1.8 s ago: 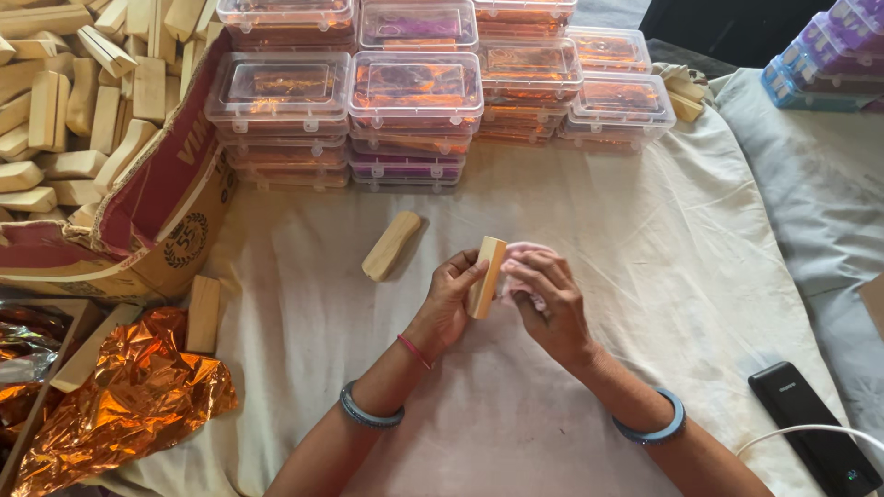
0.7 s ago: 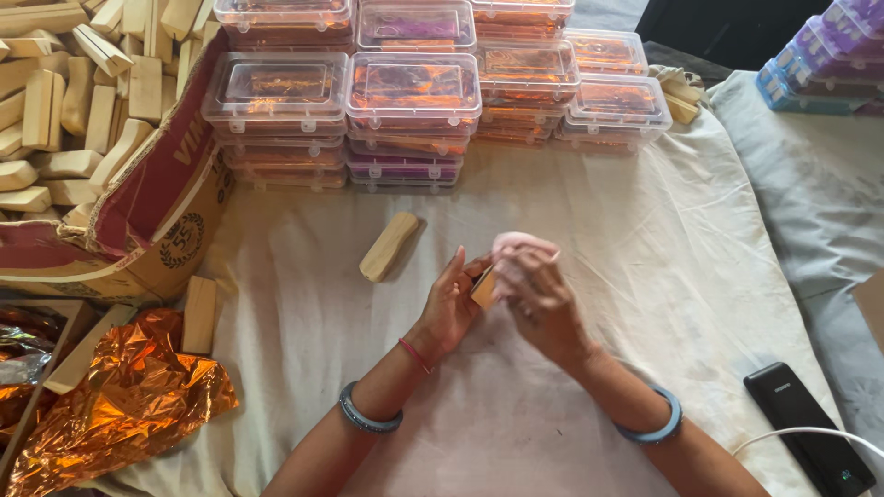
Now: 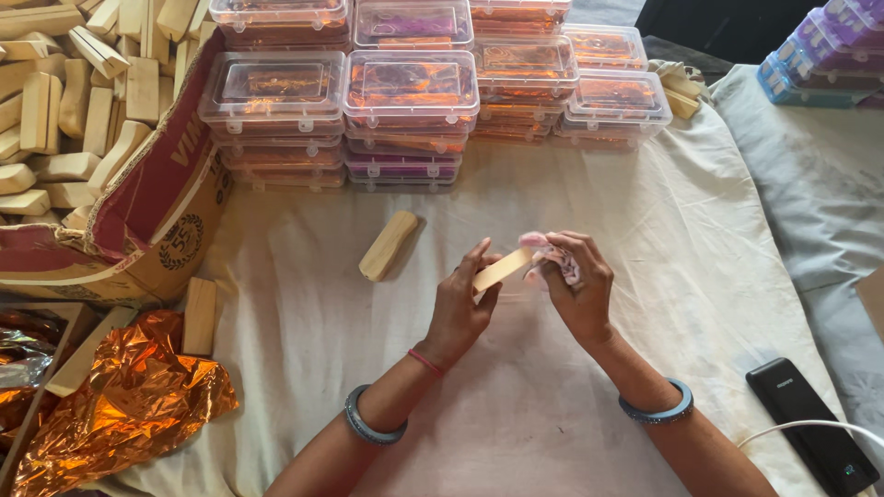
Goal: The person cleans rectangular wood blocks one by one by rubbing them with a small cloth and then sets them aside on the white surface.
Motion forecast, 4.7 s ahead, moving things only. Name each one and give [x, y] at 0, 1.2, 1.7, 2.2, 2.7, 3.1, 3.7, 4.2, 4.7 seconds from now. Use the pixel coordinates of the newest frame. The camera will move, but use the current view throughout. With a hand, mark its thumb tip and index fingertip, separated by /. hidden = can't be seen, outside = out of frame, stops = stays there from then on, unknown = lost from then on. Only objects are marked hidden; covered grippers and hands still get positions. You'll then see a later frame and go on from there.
slotted rectangular wood block: [503, 268] [500, 277] [500, 270] [497, 273] [495, 266] [469, 265] [473, 268] [496, 266] [487, 262]
small pink cloth: [550, 258] [540, 260] [550, 266] [533, 262] [514, 292] [508, 298] [508, 271] [493, 277] [529, 269]
left hand: [500, 285]/[490, 237] [509, 285]/[491, 233] [505, 281]/[481, 226] [506, 281]/[486, 228] [497, 276]/[495, 242] [492, 269]/[467, 238] [486, 276]/[476, 237] [486, 281]/[481, 242] [492, 276]/[480, 246]
right hand: [545, 260]/[549, 236] [530, 279]/[530, 255] [538, 275]/[533, 256] [530, 283]/[519, 252] [508, 304]/[513, 257] [501, 311]/[493, 271] [509, 302]/[491, 262] [498, 307]/[482, 271] [525, 286]/[517, 248]

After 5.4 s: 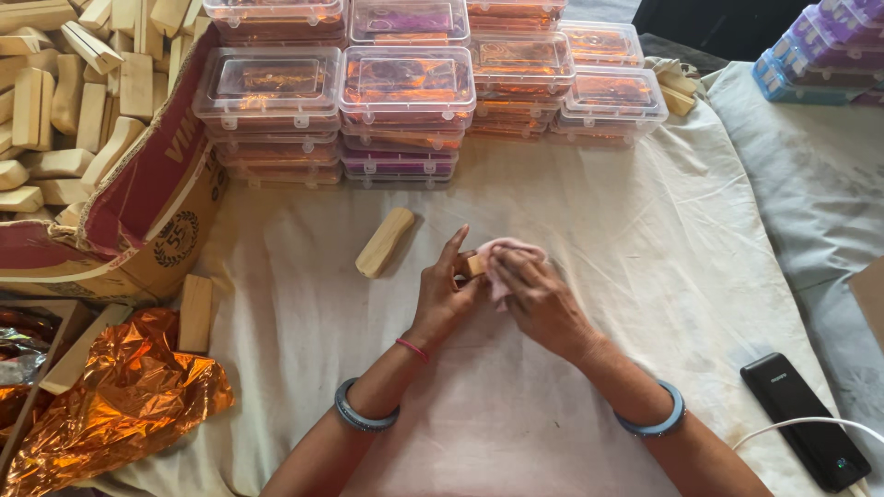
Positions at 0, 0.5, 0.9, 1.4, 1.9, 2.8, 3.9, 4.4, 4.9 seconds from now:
slotted rectangular wood block: [478, 265] [474, 268] [484, 263] [481, 256] [491, 263] [492, 276] [472, 266] [481, 269] [499, 261]
small pink cloth: [506, 265] [501, 263] [514, 270] [513, 280] [528, 265] [521, 269] [510, 290] [525, 281] [531, 262]
left hand: [485, 278]/[466, 222] [479, 278]/[470, 225] [488, 273]/[469, 230] [480, 259]/[453, 214] [497, 278]/[492, 229] [511, 293]/[508, 254] [464, 245]/[469, 247] [471, 251]/[477, 260] [480, 256]/[504, 264]
right hand: [503, 297]/[492, 259] [502, 295]/[486, 258] [509, 284]/[513, 244] [514, 288]/[516, 264] [530, 283]/[529, 261] [521, 267]/[516, 252] [499, 299]/[501, 269] [509, 286]/[519, 253] [535, 270]/[534, 231]

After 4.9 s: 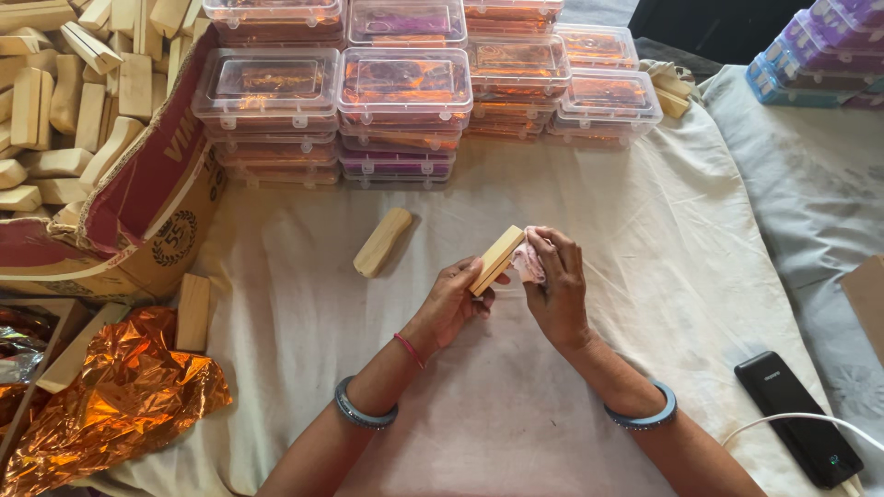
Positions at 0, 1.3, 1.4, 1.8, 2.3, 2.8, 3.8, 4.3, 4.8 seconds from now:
slotted rectangular wood block: [496, 261] [492, 258] [493, 259] [493, 258] [496, 261] [492, 257] [492, 272] [483, 233] [612, 263]
small pink cloth: [528, 262] [505, 274] [516, 264] [498, 278] [524, 264] [505, 279] [517, 287] [477, 323] [482, 323]
left hand: [477, 256]/[501, 264] [468, 250]/[491, 264] [474, 253]/[490, 269] [468, 251]/[488, 267] [477, 254]/[494, 278] [472, 253]/[494, 273] [495, 267]/[503, 278] [484, 251]/[470, 221] [599, 271]/[606, 253]
right hand: [532, 270]/[530, 231] [506, 296]/[480, 276] [517, 284]/[497, 258] [499, 300]/[474, 285] [526, 281]/[518, 237] [505, 299]/[494, 259] [502, 295]/[502, 266] [473, 326]/[467, 309] [478, 324]/[478, 314]

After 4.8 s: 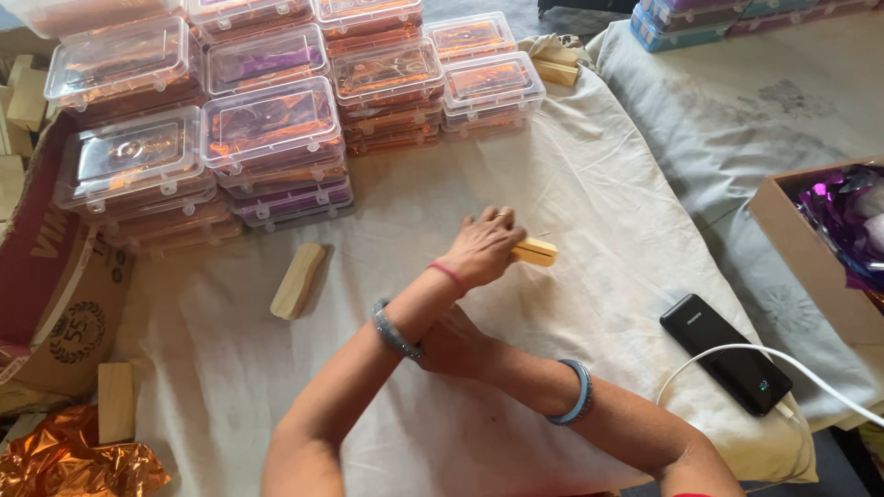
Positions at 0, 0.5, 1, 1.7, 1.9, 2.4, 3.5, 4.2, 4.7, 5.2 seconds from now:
slotted rectangular wood block: [526, 248] [553, 244] stops
curved rounded wood block: [297, 280] [297, 280] [302, 283] [449, 272] [448, 273] [452, 274] [444, 264] [447, 259] [444, 262] [439, 267]
small pink cloth: [405, 340] [413, 337] [407, 326] [476, 235] [460, 250] [476, 246] [468, 240] [470, 238] [478, 241] [454, 255]
left hand: [516, 259]/[520, 240] [499, 241]/[509, 206] [321, 304]/[289, 285] [446, 302]/[417, 264] [451, 300]/[428, 286] [453, 303]/[429, 288] [440, 287]/[426, 265] [431, 290]/[432, 270] [443, 287]/[433, 255] [437, 289]/[433, 261]
right hand: [406, 340]/[403, 331] [411, 343]/[402, 331] [409, 335]/[392, 314] [468, 237]/[471, 217] [460, 265]/[449, 244] [476, 259]/[464, 239] [466, 254]/[458, 230] [466, 252]/[461, 229] [466, 243]/[467, 224] [452, 274]/[442, 248]

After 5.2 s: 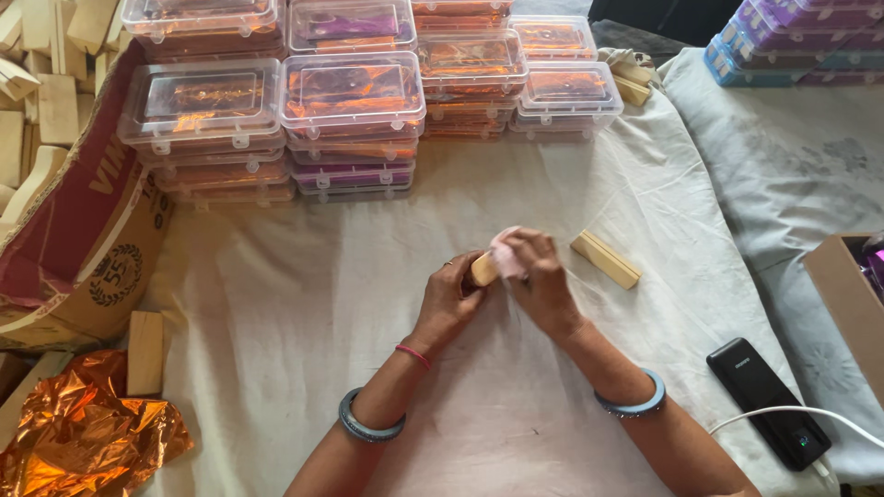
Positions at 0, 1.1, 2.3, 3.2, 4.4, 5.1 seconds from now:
curved rounded wood block: [490, 264] [493, 250] [471, 260] [497, 281] [500, 280] [475, 260]
small pink cloth: [508, 254] [507, 264] [500, 265] [513, 270] [511, 254] [503, 276]
left hand: [484, 286]/[485, 257] [492, 285]/[490, 246] [490, 271]/[488, 248] [506, 297]/[498, 249] [493, 286]/[494, 255] [482, 259]/[466, 247]
right hand: [503, 273]/[498, 245] [505, 262]/[504, 240] [502, 273]/[496, 245] [505, 272]/[496, 249] [510, 252]/[501, 239] [501, 265]/[495, 248]

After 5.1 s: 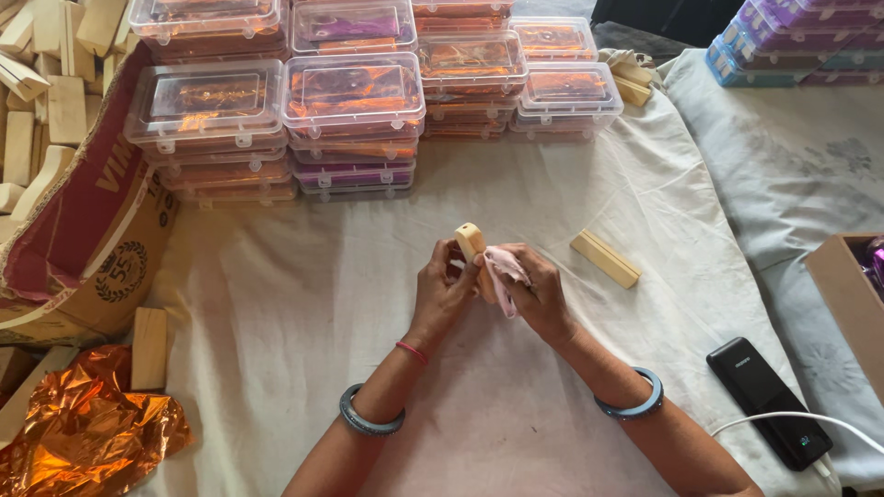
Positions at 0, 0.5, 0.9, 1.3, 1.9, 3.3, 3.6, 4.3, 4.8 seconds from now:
curved rounded wood block: [477, 260] [471, 273] [460, 270] [457, 261] [470, 273] [468, 269] [472, 285] [473, 294] [478, 268]
small pink cloth: [504, 276] [507, 268] [481, 291] [464, 315] [492, 275] [466, 313] [494, 269] [494, 271] [508, 276]
left hand: [483, 259]/[468, 248] [470, 249]/[468, 240] [455, 244]/[453, 236] [445, 238]/[448, 238] [445, 236]/[479, 225] [431, 238]/[473, 229] [446, 241]/[489, 238] [477, 256]/[496, 253] [489, 265]/[487, 261]
right hand: [503, 265]/[497, 248] [504, 268]/[500, 245] [488, 302]/[471, 274] [463, 330]/[445, 316] [488, 294]/[472, 274] [465, 326]/[450, 306] [489, 287]/[479, 269] [487, 286]/[476, 269] [497, 266]/[490, 246]

